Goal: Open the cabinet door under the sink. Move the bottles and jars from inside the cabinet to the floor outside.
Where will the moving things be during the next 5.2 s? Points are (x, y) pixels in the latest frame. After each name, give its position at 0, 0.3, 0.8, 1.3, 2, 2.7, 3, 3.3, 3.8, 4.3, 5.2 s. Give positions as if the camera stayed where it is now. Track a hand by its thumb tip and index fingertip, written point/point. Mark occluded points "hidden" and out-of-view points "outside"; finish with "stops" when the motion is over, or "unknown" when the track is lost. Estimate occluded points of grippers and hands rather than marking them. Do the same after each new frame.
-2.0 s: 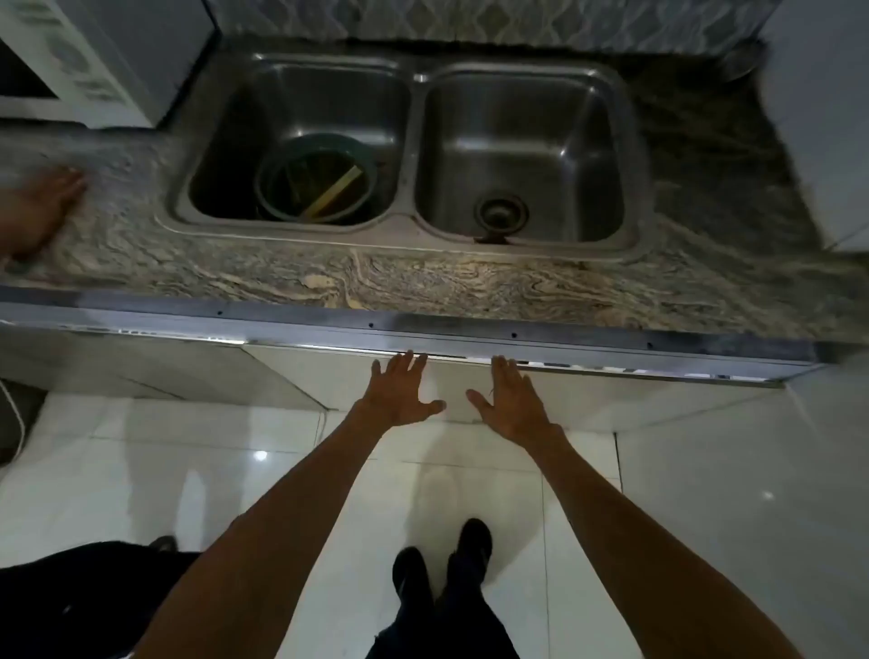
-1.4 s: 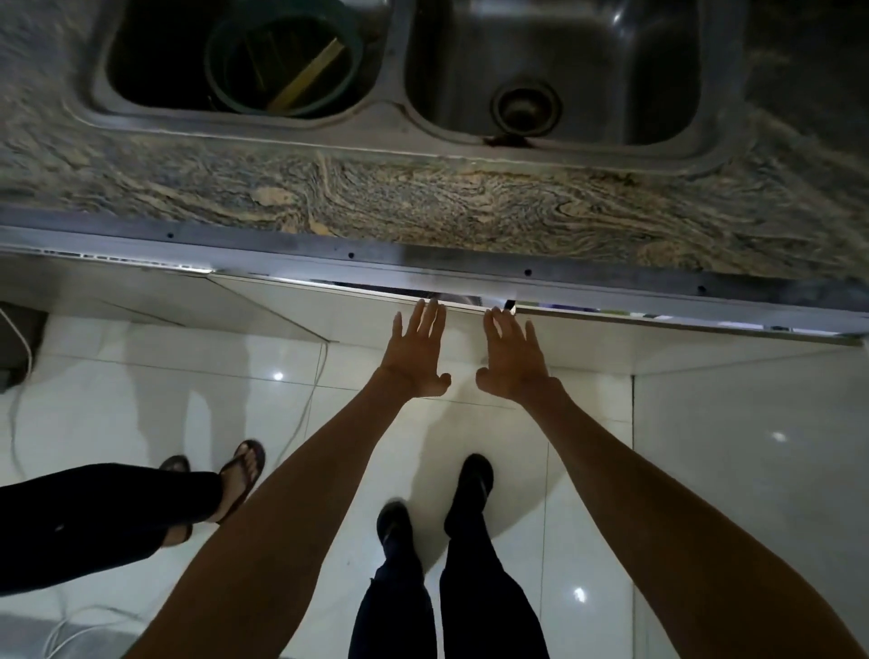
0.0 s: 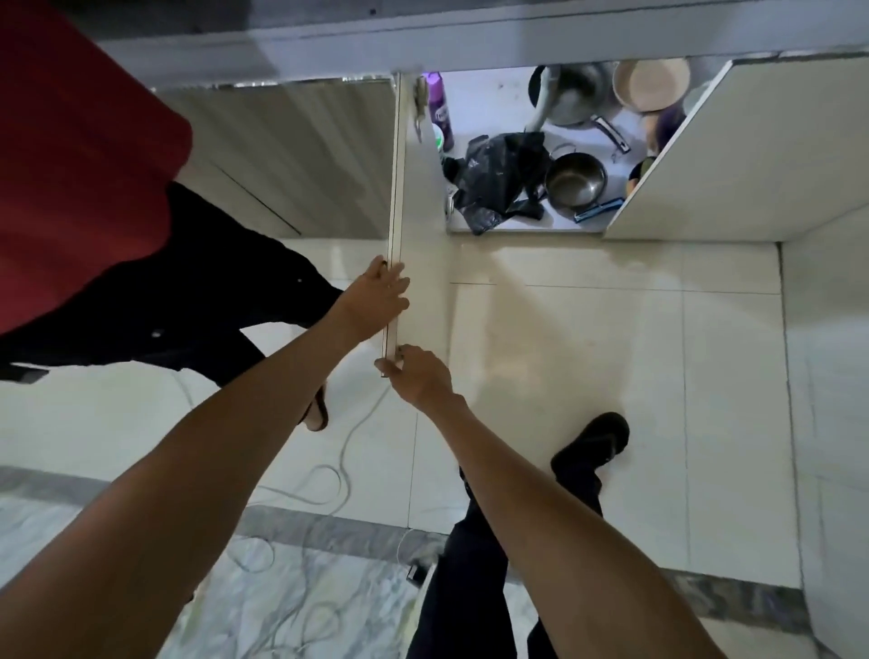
left cabinet door: (418, 224) (410, 219) (376, 275) (376, 275) (376, 275) (376, 275) (376, 275) (376, 275) (376, 275) (376, 275) hidden
right cabinet door: (747, 156) (747, 156) (747, 156) (803, 162) (811, 207) outside outside outside outside stops
left hand: (384, 307)/(400, 294) (394, 291)/(411, 275) (663, 214)/(638, 140) (765, 104)/(709, 70) (752, 196)/(735, 194) outside outside outside (786, 248)/(750, 194) (701, 180)/(677, 147) (709, 132)/(689, 78)
right hand: (377, 359)/(397, 366) (461, 356)/(488, 317) (765, 190)/(812, 128) (797, 95)/(837, 44) (830, 194)/(828, 147) outside outside outside (842, 218)/(868, 193) (729, 153)/(760, 138) (723, 93)/(766, 61)

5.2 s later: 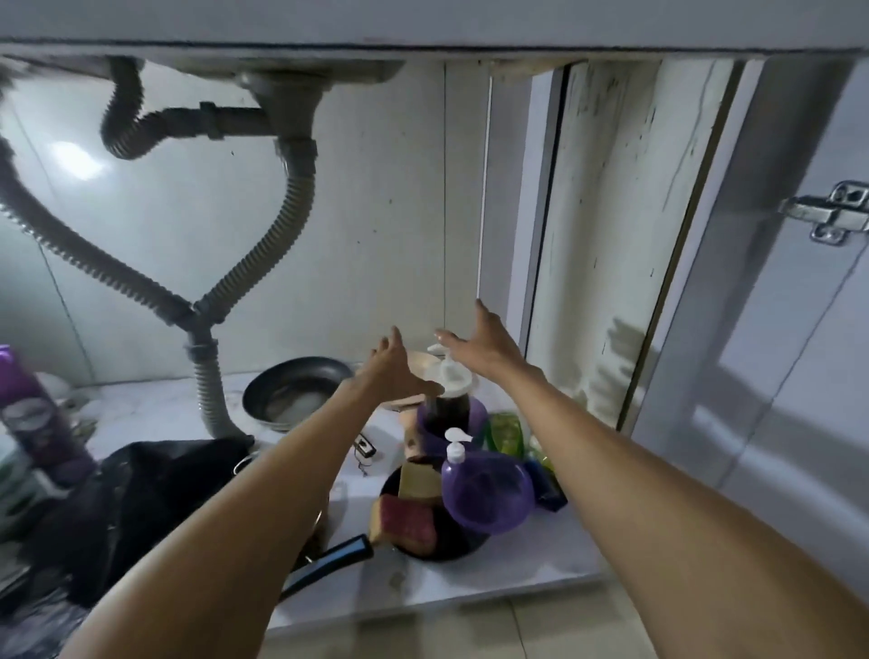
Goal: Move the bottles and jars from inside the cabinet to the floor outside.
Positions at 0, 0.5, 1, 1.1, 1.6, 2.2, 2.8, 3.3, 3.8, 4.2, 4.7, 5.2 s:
dark pump dispenser with white lid: (447, 397) (447, 397) (447, 391) (454, 377) (589, 456) (690, 626) (684, 616) stops
green dish soap bottle: (505, 435) (505, 435) (505, 435) (505, 435) (505, 435) (505, 435) (505, 435) (505, 435) (511, 453) (504, 452) (506, 419) (538, 395)
pale yellow pump bottle: (557, 422) (557, 422) (557, 422) (557, 422) (557, 422) (557, 422) (557, 422) (557, 422) (552, 427) (550, 425) (561, 392) (580, 458)
left hand: (445, 389)/(391, 325) (447, 396)/(409, 353) (466, 387)/(444, 361) (477, 371)/(452, 344) (623, 445)/(598, 398) outside/(717, 576) (616, 525)/(618, 475) (495, 424)/(516, 410) (498, 446)/(528, 437) (501, 446)/(524, 447) (501, 423)/(517, 406) (550, 408)/(549, 381)
right hand: (435, 329)/(478, 297) (437, 355)/(464, 321) (458, 339)/(459, 334) (468, 320)/(470, 312) (605, 357)/(606, 347) (713, 562)/(727, 550) (640, 472)/(652, 441) (551, 412)/(551, 364) (564, 411)/(557, 397) (571, 405)/(564, 396) (586, 373)/(577, 367) (613, 409)/(609, 401)

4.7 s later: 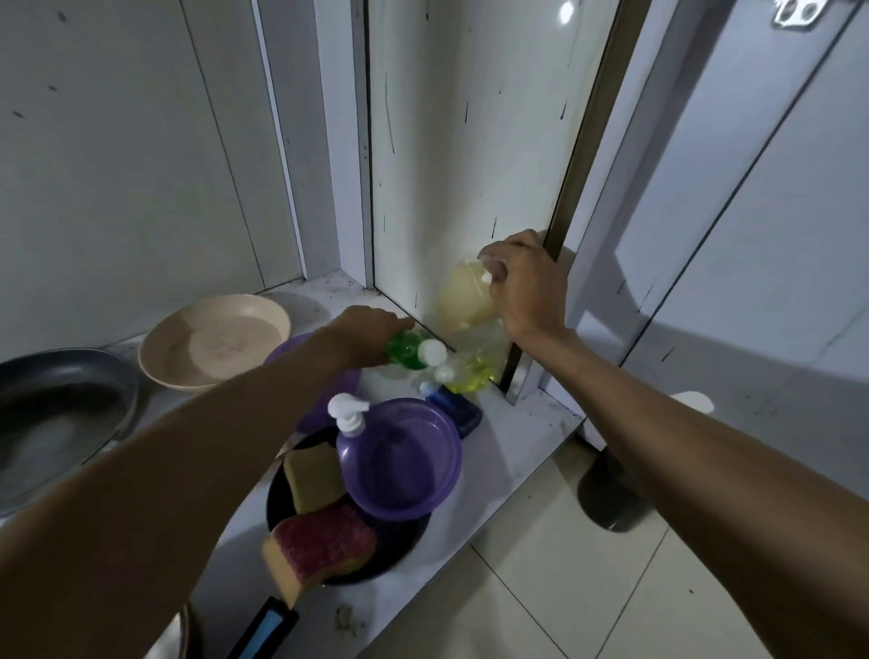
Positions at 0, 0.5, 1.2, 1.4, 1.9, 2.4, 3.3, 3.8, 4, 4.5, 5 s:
green dish soap bottle: (403, 349) (469, 309) (709, 550) (759, 563) (753, 545) stops
pale yellow pump bottle: (466, 296) (541, 369) outside outside (814, 623) stops
small blue pump bottle: (455, 409) (455, 409) (455, 409) (455, 409) (455, 409) (455, 409) (455, 409) (455, 409) (454, 406) (477, 426) (522, 478)
small bright yellow pump bottle: (467, 372) (467, 372) (467, 372) (467, 372) (467, 372) (467, 372) (467, 372) (449, 372) (468, 376) (484, 388) (585, 472)
left hand: (398, 356)/(408, 329) (488, 321)/(466, 287) (737, 582)/(698, 513) (782, 599)/(745, 535) (778, 579)/(737, 512) (694, 591)/(654, 543) (440, 386)/(423, 328) (408, 391)/(425, 366) (416, 396)/(424, 371) (457, 391)/(450, 391) (543, 453)/(540, 437)
right hand: (495, 264)/(481, 260) (575, 299)/(558, 290) (847, 588)/(837, 576) outside (845, 580)/(827, 563) (794, 531)/(799, 455) (486, 401)/(489, 330) (437, 384)/(439, 362) (446, 356)/(459, 342) (484, 362)/(498, 357) (595, 445)/(619, 441)

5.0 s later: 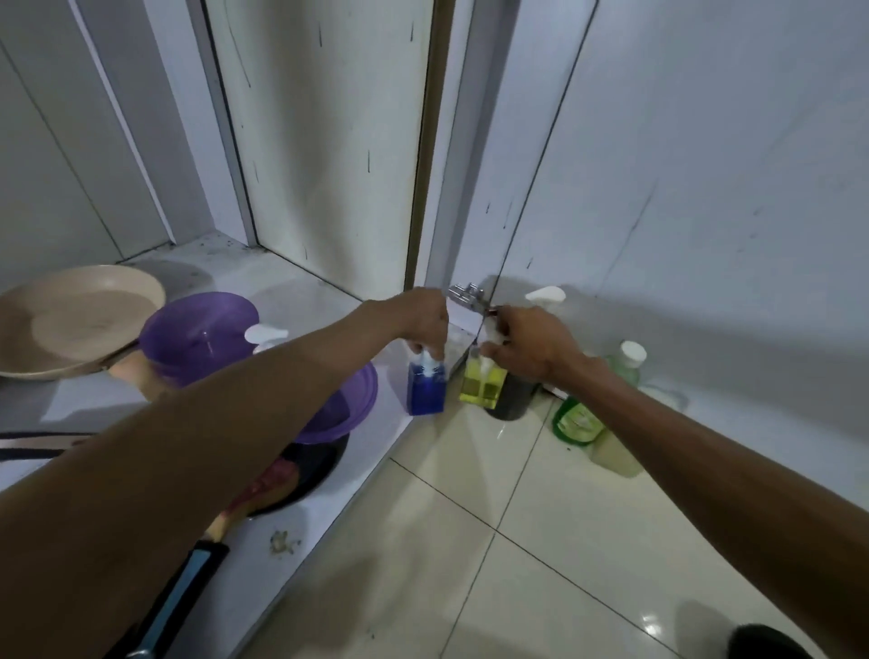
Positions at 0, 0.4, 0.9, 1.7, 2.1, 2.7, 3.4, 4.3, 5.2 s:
small blue pump bottle: (426, 386) (561, 451) (707, 496) (681, 471) stops
small bright yellow pump bottle: (482, 378) (659, 482) (747, 519) (729, 502) stops
purple plastic bowl: (198, 337) (198, 337) (198, 337) (198, 337) (198, 337) (198, 337) (205, 338) (456, 403) (498, 442)
purple dish with white pump: (337, 401) (337, 401) (337, 401) (337, 401) (337, 401) (337, 401) (311, 399) (610, 473) (607, 506)
left hand: (441, 360)/(438, 349) (586, 417)/(583, 409) (741, 477)/(746, 463) (727, 486)/(740, 426) (657, 394)/(659, 308) (323, 283)/(279, 217) (223, 383)/(209, 372) (443, 435)/(446, 429) (504, 485)/(500, 472)
right hand: (481, 344)/(500, 336) (688, 455)/(716, 454) (806, 503)/(817, 497) (776, 477)/(783, 453) (706, 380)/(715, 335) (373, 354)/(403, 286) (244, 362)/(263, 361) (585, 408)/(595, 412) (585, 435)/(599, 423)

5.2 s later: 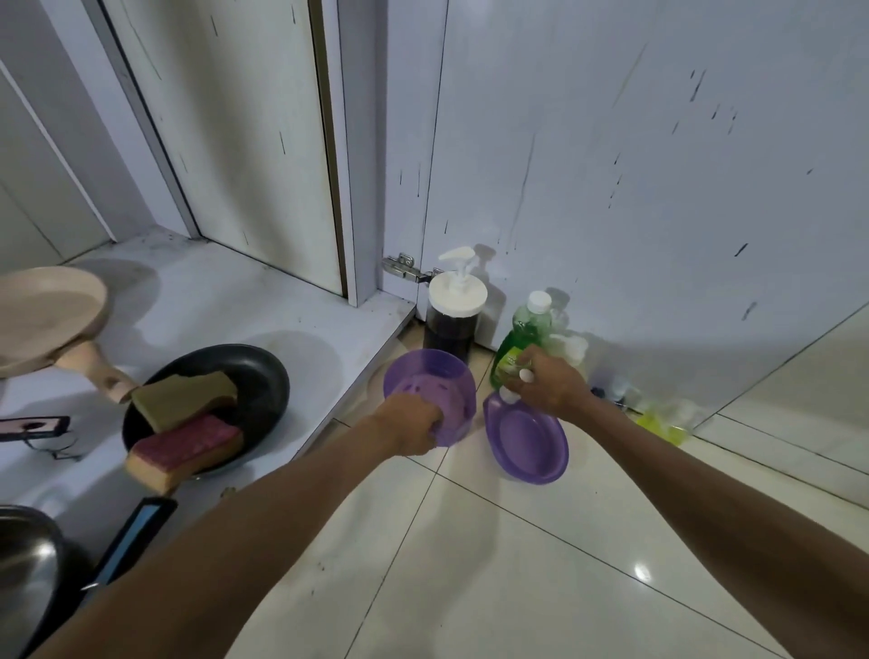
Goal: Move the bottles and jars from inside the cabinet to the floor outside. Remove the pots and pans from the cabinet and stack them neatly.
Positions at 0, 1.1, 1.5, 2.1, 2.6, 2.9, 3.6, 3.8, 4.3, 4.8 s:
olive yellow sponge: (183, 398) (200, 390) (200, 388) (325, 341) (416, 395) stops
pink and orange sponge: (185, 452) (170, 452) (193, 444) (436, 374) (457, 396) (447, 390) stops
steel pot with two handles: (20, 577) (20, 577) (20, 577) (20, 577) (20, 577) (20, 577) (20, 577) (20, 577) outside outside
black frying pan with blue handle: (206, 409) (206, 409) (206, 409) (206, 409) (206, 409) (206, 409) (206, 409) (221, 403) (233, 407) (318, 464)
left hand: (436, 430)/(435, 421) (189, 409)/(160, 384) (191, 395)/(164, 381) (337, 328)/(322, 306) (435, 377)/(426, 351) (416, 370)/(404, 348) (66, 435)/outside outside outside (91, 653)/(95, 646)
right hand: (506, 379)/(520, 368) (173, 487)/(192, 438) (212, 443)/(217, 429) (442, 389)/(446, 360) (471, 390)/(460, 374) (458, 380)/(445, 334) (222, 399)/(289, 342) (262, 401)/(289, 364) (297, 380)/(285, 359) (342, 399)/(318, 391)

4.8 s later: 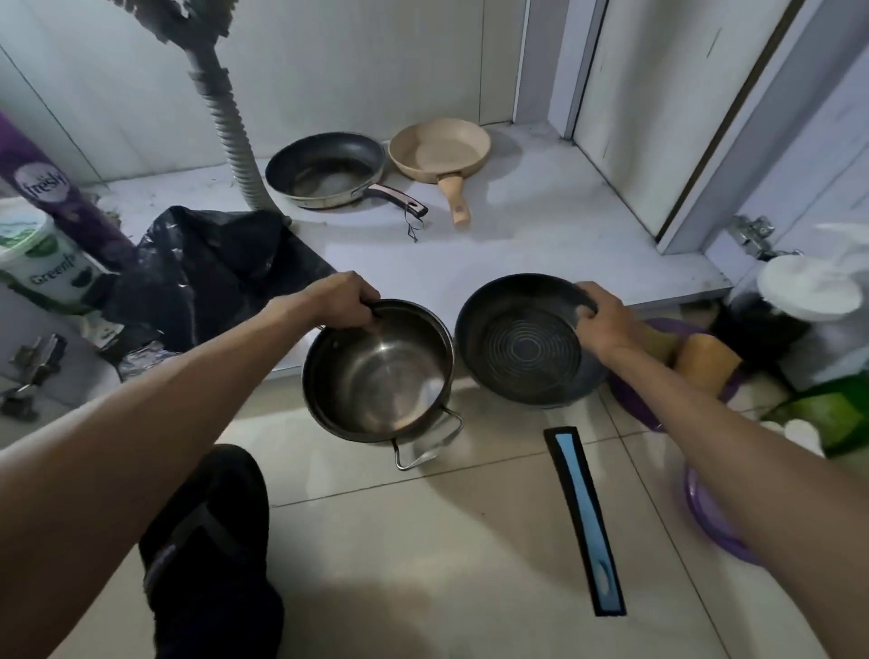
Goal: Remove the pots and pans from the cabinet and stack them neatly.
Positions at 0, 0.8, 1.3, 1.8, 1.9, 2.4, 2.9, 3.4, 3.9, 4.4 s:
steel pot with two handles: (379, 371) (382, 431) (390, 422) stops
black frying pan with blue handle: (532, 340) (542, 397) stops
left hand: (369, 324)/(371, 324) (378, 374)/(395, 370) (393, 367)/(399, 326) (408, 376)/(404, 314) (412, 376)/(400, 311) (411, 262)/(360, 226) (427, 238)/(395, 216) (403, 167)/(404, 192) (396, 206)/(400, 207) (373, 200)/(380, 224)
right hand: (587, 307)/(572, 290) (583, 356)/(572, 324) (585, 363)/(577, 346) (559, 361)/(561, 323) (547, 358)/(553, 321) (470, 286)/(511, 278) (488, 216)/(531, 200) (450, 181)/(495, 176) (453, 177)/(491, 177) (448, 197)/(447, 211)

